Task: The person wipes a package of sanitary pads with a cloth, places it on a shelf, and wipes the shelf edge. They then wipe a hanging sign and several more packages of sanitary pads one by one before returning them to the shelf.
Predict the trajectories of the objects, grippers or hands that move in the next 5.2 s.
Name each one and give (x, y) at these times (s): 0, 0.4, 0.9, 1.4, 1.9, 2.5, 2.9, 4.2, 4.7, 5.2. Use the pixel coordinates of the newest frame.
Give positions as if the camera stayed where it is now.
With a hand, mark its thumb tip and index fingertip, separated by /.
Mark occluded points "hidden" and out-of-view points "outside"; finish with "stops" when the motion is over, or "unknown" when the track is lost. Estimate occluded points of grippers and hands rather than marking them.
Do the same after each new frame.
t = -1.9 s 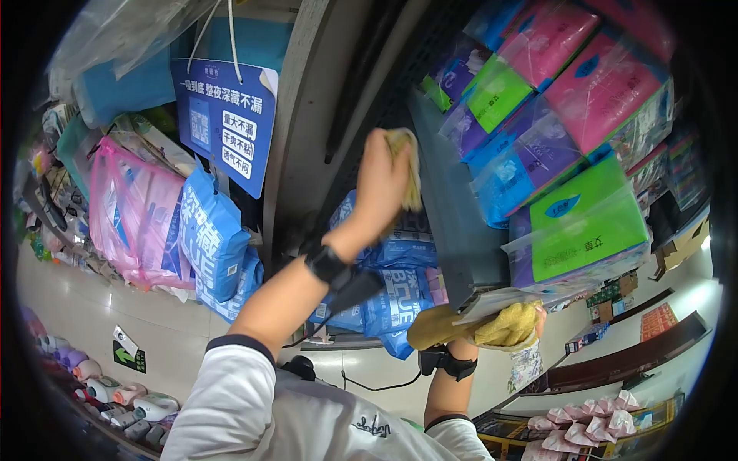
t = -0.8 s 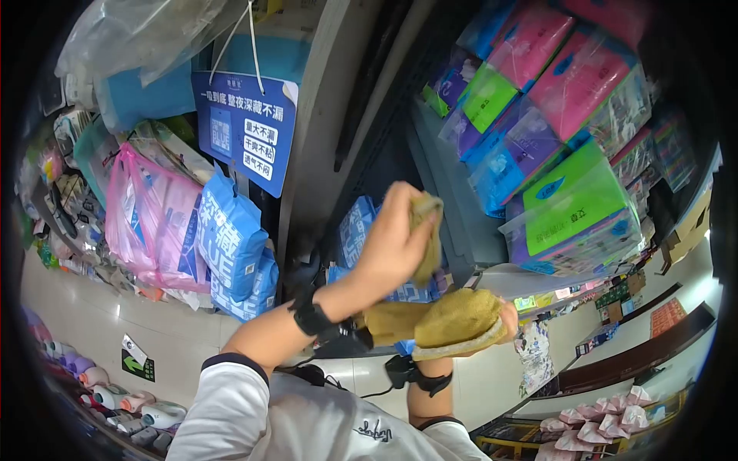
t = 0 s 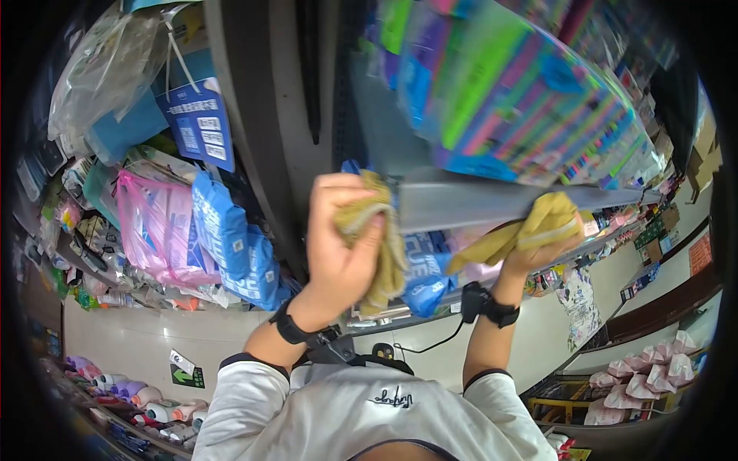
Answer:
olive-yellow cleaning cloth: (375, 236) (427, 257) (501, 228) (434, 269) (499, 255) (452, 252) (436, 261) (363, 345) (375, 311) (374, 306)
olive-yellow cleaning cloth: (530, 228) (489, 233) (594, 210) (581, 224) (546, 247) (553, 235) (550, 238) (493, 314) (432, 304) (502, 284)
left hand: (379, 215)/(368, 197) (418, 240)/(423, 237) (486, 236)/(517, 212) (431, 253)/(422, 238) (500, 219)/(497, 211) (449, 215)/(441, 204) (427, 221)/(419, 205) (344, 336)/(352, 325) (364, 306)/(366, 303) (357, 300)/(359, 297)
right hand: (535, 210)/(561, 206) (504, 235)/(514, 232) (581, 217)/(582, 216) (568, 229)/(571, 219) (564, 213)/(548, 210) (581, 209)/(566, 207) (578, 207)/(567, 205) (497, 304)/(490, 297) (436, 296)/(432, 291) (510, 275)/(508, 274)

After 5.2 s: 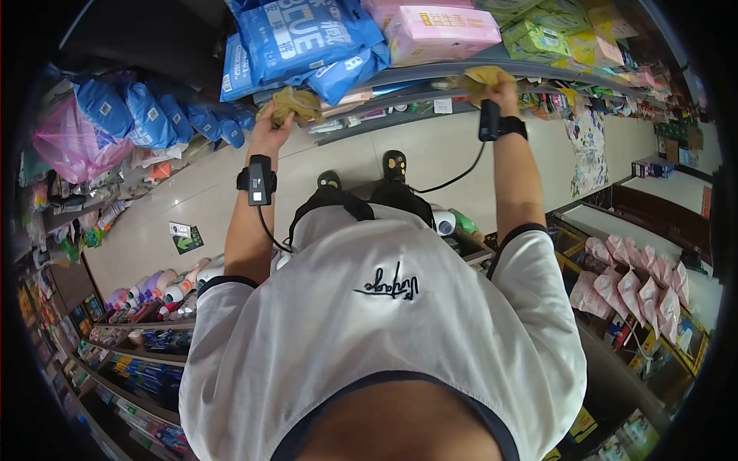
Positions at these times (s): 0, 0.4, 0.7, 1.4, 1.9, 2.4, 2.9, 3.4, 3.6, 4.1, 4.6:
olive-yellow cleaning cloth: (294, 105) (300, 106) (368, 97) (433, 89) (465, 91) (463, 99) (396, 121) (426, 67) (433, 53) (428, 55) (428, 75)
olive-yellow cleaning cloth: (484, 81) (506, 71) (525, 79) (529, 78) (544, 71) (541, 33) (565, 32) (424, 11) (433, 11) (517, 40) (451, 29)
left hand: (268, 102)/(273, 98) (283, 107)/(288, 100) (345, 102)/(351, 95) (418, 78)/(416, 75) (462, 81)/(457, 75) (465, 89)/(452, 77) (397, 109)/(369, 92) (426, 48)/(422, 5) (424, 56)/(430, 14) (422, 54)/(435, 23) (412, 61)/(419, 27)
right hand: (495, 72)/(493, 70) (498, 65)/(508, 64) (536, 72)/(539, 71) (540, 69)/(542, 69) (564, 68)/(568, 65) (534, 45)/(541, 31) (555, 39)/(561, 31) (425, 36)/(428, 16) (438, 38)/(437, 22) (516, 38)/(518, 27) (441, 51)/(434, 32)

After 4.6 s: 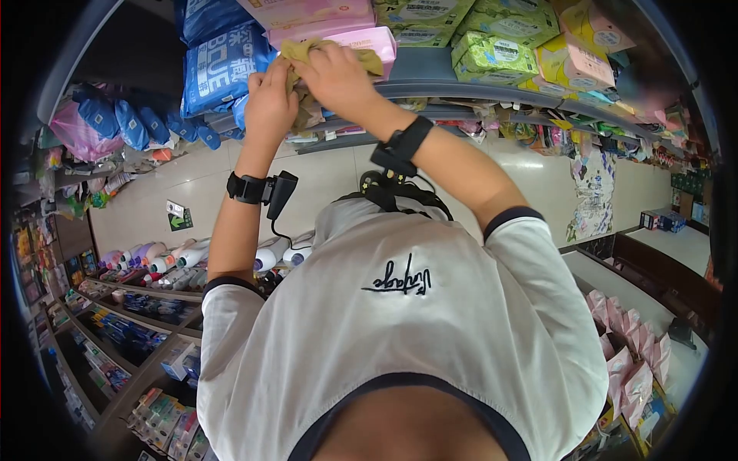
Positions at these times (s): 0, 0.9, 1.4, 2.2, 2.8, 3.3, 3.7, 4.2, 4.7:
olive-yellow cleaning cloth: (303, 106) (299, 111) (291, 92) (280, 103) (283, 112) (311, 104) (301, 102) (288, 92) (328, 106)
olive-yellow cleaning cloth: (323, 55) (312, 69) (408, 54) (365, 59) (366, 66) (396, 69) (395, 78) (408, 67) (394, 100)
pink sanitary pad package: (360, 48) (360, 48) (360, 48) (328, 64) (328, 67) (337, 60) stops
left hand: (289, 93)/(291, 59) (293, 99)/(292, 65) (293, 81)/(295, 49) (273, 65)/(273, 51) (280, 74)/(289, 56) (277, 76)/(268, 70) (283, 82)/(281, 68) (277, 78)/(261, 68) (328, 119)/(322, 103)
right hand: (313, 80)/(298, 64) (338, 88)/(325, 74) (408, 61)/(402, 46) (362, 57)/(360, 48) (361, 65)/(361, 56) (398, 64)/(398, 39) (406, 53)/(402, 43) (420, 43)/(413, 37) (405, 75)/(406, 67)

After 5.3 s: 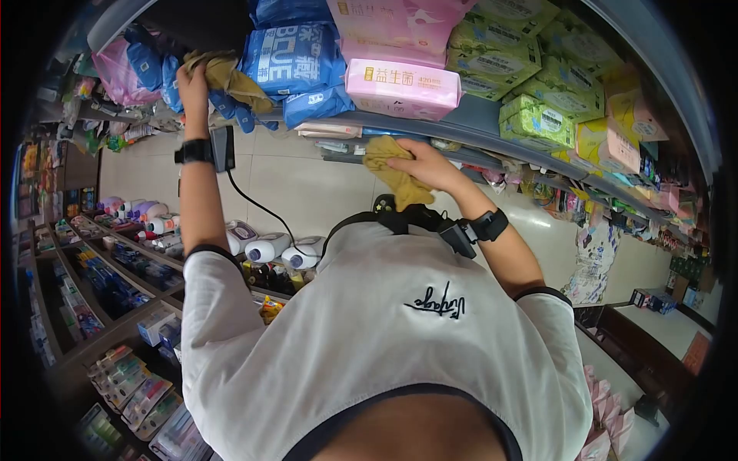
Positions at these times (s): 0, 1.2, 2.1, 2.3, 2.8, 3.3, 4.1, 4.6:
olive-yellow cleaning cloth: (226, 77) (197, 103) hidden hidden hidden (187, 138) (206, 166) (183, 147)
olive-yellow cleaning cloth: (394, 168) (284, 135) (189, 103) (169, 129) (171, 109) (205, 161) (206, 94) (183, 123)
blue sanitary pad package: (293, 59) (270, 66) (179, 132) (167, 144) (159, 143) (160, 110) (178, 111) (151, 133)
left hand: (204, 63)/(196, 62) (185, 93)/(199, 85) (174, 134)/(191, 123) (172, 142)/(184, 125) (166, 138)/(178, 123) (146, 113)/(168, 97) (167, 115)/(191, 104) (163, 134)/(179, 109)
right hand: (388, 163)/(386, 153) (297, 92)/(296, 91) (178, 133)/(184, 109) (169, 139)/(157, 122) (173, 128)/(158, 114) (215, 172)/(198, 159) (215, 84)/(204, 69) (174, 137)/(186, 83)

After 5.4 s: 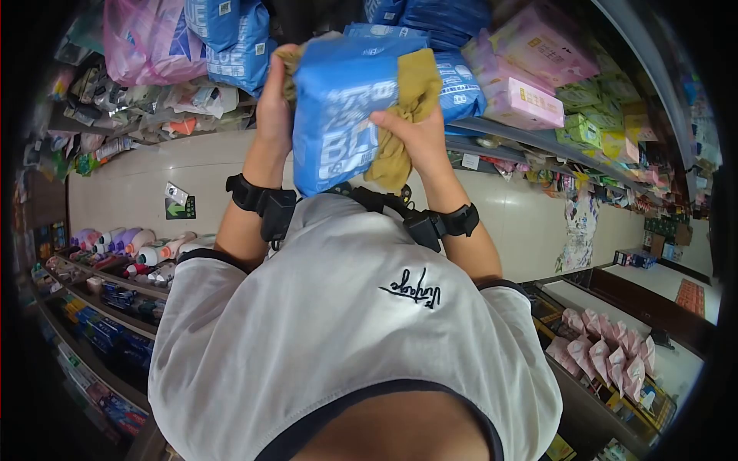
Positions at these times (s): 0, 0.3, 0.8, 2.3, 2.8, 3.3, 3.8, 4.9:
olive-yellow cleaning cloth: (287, 67) (339, 133) hidden (325, 84) (312, 81) (344, 68) (317, 86) (327, 147)
olive-yellow cleaning cloth: (406, 113) (443, 121) (403, 122) (517, 113) outside outside outside (375, 60)
blue sanitary pad package: (348, 109) (398, 101) (342, 131) (478, 52) outside outside (452, 23) (452, 23)
blue sanitary pad package: (381, 31) (381, 31) (381, 31) (355, 26) (362, 35) (396, 26) (359, 37) (378, 115)
left hand: (283, 59)/(312, 59) (340, 114)/(350, 119) (329, 88)/(348, 74) (345, 65)/(344, 31) (326, 34)/(336, 34) (356, 20)/(371, 29) (308, 34)/(334, 36) (349, 106)/(350, 84)
right hand: (378, 111)/(404, 72) (434, 89)/(443, 66) (372, 122)/(388, 87) (515, 83)/(541, 81) outside outside outside (364, 65)/(359, 43)

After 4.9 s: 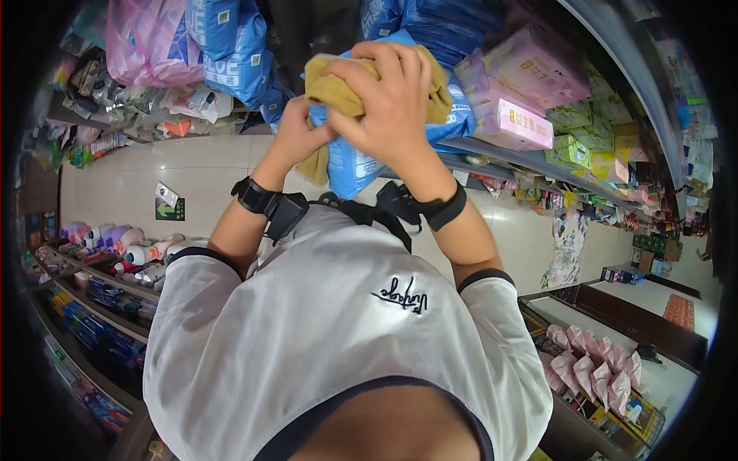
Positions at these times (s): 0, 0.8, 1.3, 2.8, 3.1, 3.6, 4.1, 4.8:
olive-yellow cleaning cloth: (314, 165) (280, 188) (217, 212) (170, 185) (320, 189) (215, 182) (294, 175) (249, 158)
olive-yellow cleaning cloth: (363, 84) (378, 100) (426, 115) hidden (378, 71) (461, 122) (465, 108) (361, 170)
blue sanitary pad package: (363, 138) (342, 130) (300, 136) (435, 145) (299, 126) (411, 150) (360, 98) (298, 71)
left hand: (337, 125)/(340, 103) (306, 156)/(317, 112) (239, 168)/(244, 130) (172, 133)/(193, 131) (295, 126)/(322, 125) (213, 126)/(242, 119) (311, 127)/(317, 98) (215, 86)/(259, 63)
right hand: (353, 88)/(348, 66) (376, 126)/(390, 100) (413, 136)/(419, 120) (429, 182)/(456, 145) (331, 183)/(363, 131) (432, 173)/(450, 149) (465, 43)/(477, 3) (393, 187)/(393, 161)

